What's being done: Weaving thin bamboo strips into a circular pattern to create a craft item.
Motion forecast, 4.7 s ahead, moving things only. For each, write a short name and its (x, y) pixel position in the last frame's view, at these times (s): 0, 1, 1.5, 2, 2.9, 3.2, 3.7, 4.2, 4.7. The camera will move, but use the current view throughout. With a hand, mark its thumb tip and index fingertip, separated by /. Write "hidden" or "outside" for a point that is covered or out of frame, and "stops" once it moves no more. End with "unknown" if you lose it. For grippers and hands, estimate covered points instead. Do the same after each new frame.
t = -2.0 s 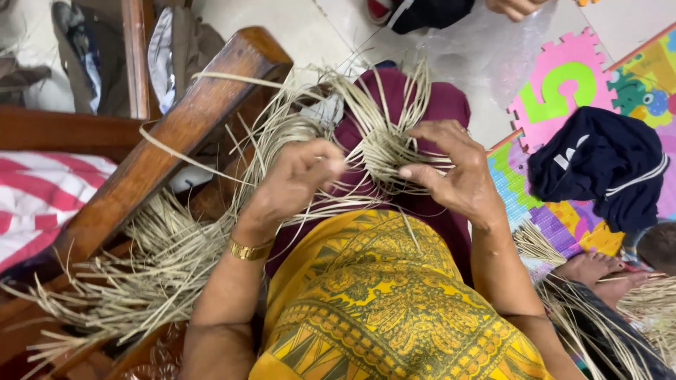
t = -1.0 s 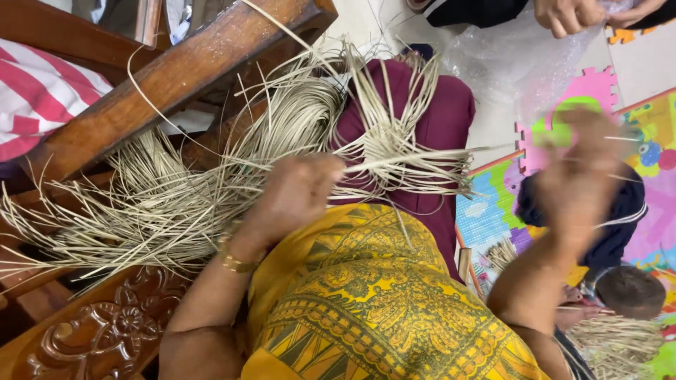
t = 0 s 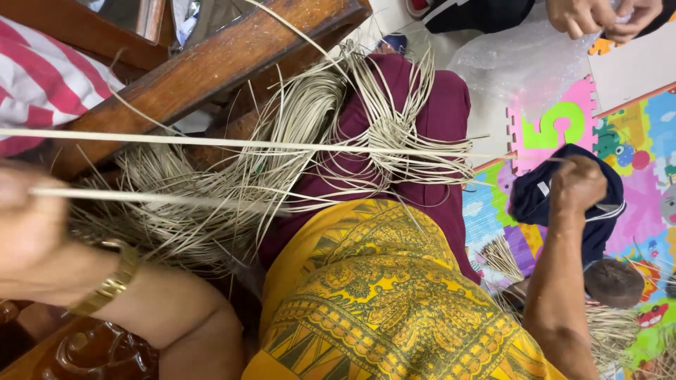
thin bamboo strip: (243, 144) (329, 136) (325, 133) (381, 122) (374, 121) stops
left hand: (35, 170)/(52, 178) (21, 100)/(45, 131) (194, 159)/(199, 126) (372, 131)/(373, 124) (370, 129)/(376, 126) (372, 132)/(374, 127) (369, 126)/(374, 123) (365, 124)/(373, 119) (367, 122)/(372, 127)
right hand: (573, 161)/(567, 157) (504, 138)/(505, 139) (564, 147)/(565, 133) (393, 127)/(393, 119) (382, 131)/(377, 135) (377, 114)/(374, 113) (382, 126)/(372, 109) (377, 129)/(371, 113) (381, 134)/(380, 135)

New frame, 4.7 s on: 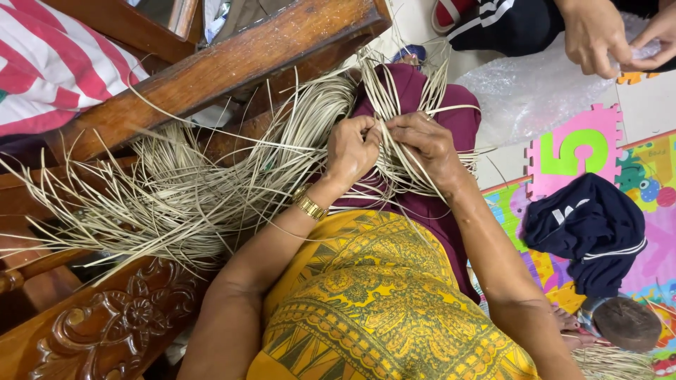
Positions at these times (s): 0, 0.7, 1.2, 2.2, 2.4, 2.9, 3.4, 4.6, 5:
partly woven bamboo piece: (392, 154) (392, 156) (392, 155) (387, 151) (385, 154) (384, 150) (384, 153) (397, 145) (408, 160)
left hand: (376, 129)/(382, 133) (378, 132)/(382, 133) (372, 135)/(376, 138) (377, 125)/(382, 117) (385, 129)/(382, 118) (381, 95)/(378, 94) (342, 107)/(331, 110) (385, 127)/(367, 142) (400, 147)/(393, 153)
right hand: (389, 141)/(388, 142) (385, 133)/(382, 119) (386, 147)/(386, 150) (384, 163)/(381, 171) (392, 151)/(383, 155) (378, 162)/(387, 152) (377, 173)/(388, 164) (501, 263)/(517, 225) (388, 143)/(405, 124)

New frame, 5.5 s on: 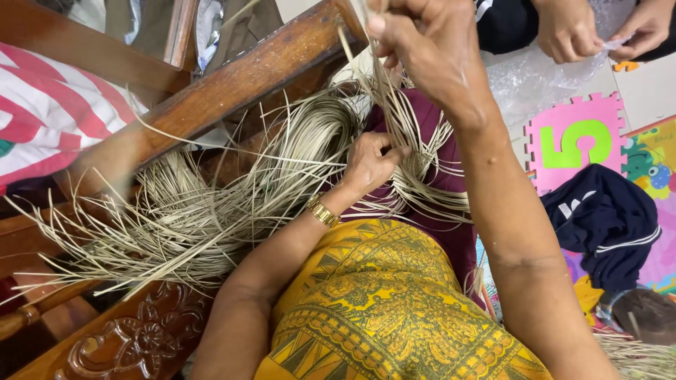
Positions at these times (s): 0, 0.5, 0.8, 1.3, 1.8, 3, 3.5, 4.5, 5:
thin bamboo strip: hidden hidden hidden hidden (331, 146) (463, 222) (474, 155) (391, 137) (379, 130)
left hand: (408, 149)/(389, 167) (398, 109)/(398, 120) (377, 27)/(373, 44) (328, 143)/(328, 139) (335, 147)/(332, 140) (350, 204)/(350, 211) (342, 161)/(346, 172) (171, 113)/(197, 103) (44, 96)/(54, 112)
right hand: (377, 31)/(380, 22) (396, 164)/(410, 160) (394, 163)/(408, 159) (392, 146)/(390, 135) (376, 155)/(372, 156) (579, 241)/(580, 240) (607, 214)/(622, 200) (568, 179)/(558, 171) (577, 174)/(576, 173)

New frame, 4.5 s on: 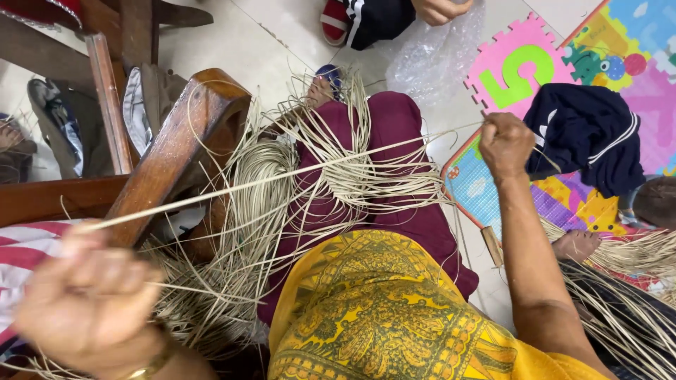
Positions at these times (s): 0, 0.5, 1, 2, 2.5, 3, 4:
partly woven bamboo piece: (349, 177) (349, 177) (349, 177) (349, 177) (349, 177) (349, 177) (338, 187)
thin bamboo strip: (296, 172) (299, 162) (301, 88) (352, 67) (281, 168) (222, 202) (329, 170)
left hand: (72, 254)/(87, 238) outside/(11, 279) (160, 172)/(163, 159) (135, 131)/(176, 153) outside/(1, 244) (90, 300)/(21, 263) (318, 175)/(329, 171)
right hand: (496, 125)/(485, 121) (514, 111)/(513, 110) (404, 4)/outside (390, 133)/(386, 142) (441, 136)/(443, 145) (483, 116)/(478, 113) (332, 166)/(334, 161)

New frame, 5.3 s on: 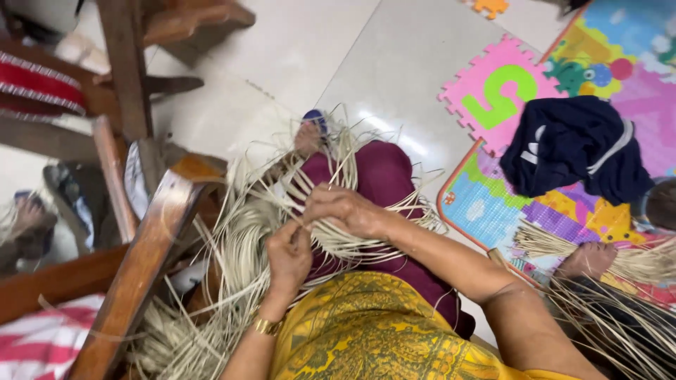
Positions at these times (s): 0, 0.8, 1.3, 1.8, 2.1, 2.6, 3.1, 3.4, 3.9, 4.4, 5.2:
partly woven bamboo piece: (333, 227) (342, 226) (349, 225) (349, 226) (348, 229) (356, 227) (351, 231) (349, 226) (342, 226) (348, 226) (347, 224)
left hand: (307, 229)/(311, 228) (313, 222)/(316, 232) (333, 214)/(330, 211) (328, 215)/(330, 212) (321, 214)/(329, 217) (329, 210)/(334, 212) (329, 212)/(333, 210) (337, 208)/(335, 208) (139, 113)/(154, 97) (332, 209)/(332, 206) (343, 217)/(338, 218)
right hand: (313, 222)/(309, 224) (314, 224)/(313, 221) (318, 211)/(318, 209) (325, 212)/(326, 212) (336, 220)/(338, 223) (346, 206)/(351, 201) (353, 228)/(347, 239) (348, 225)/(350, 225) (341, 244)/(355, 233) (404, 254)/(376, 244) (325, 187)/(326, 131)

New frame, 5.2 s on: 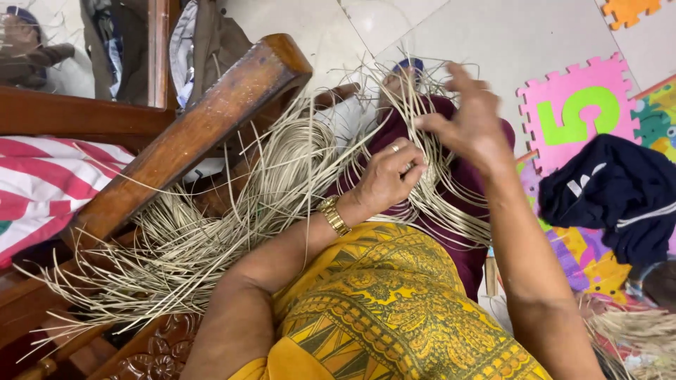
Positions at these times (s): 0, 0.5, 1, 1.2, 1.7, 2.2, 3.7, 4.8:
thin bamboo strip: hidden hidden hidden hidden hidden (440, 163) (434, 144) (451, 96)
left hand: (423, 166)/(420, 165) (420, 170)/(415, 166) (403, 155)/(403, 148) (334, 142)/(339, 133) (321, 151)/(324, 156) (446, 165)/(458, 161) (345, 155)/(357, 154) (416, 13)/(427, 15)
right hand: (418, 126)/(449, 65) (382, 133)/(373, 87) (519, 8)/outside (478, 75)/(512, 36) (493, 124)/(516, 104) (414, 214)/(405, 219) (531, 132)/(514, 134) (468, 126)/(466, 135)

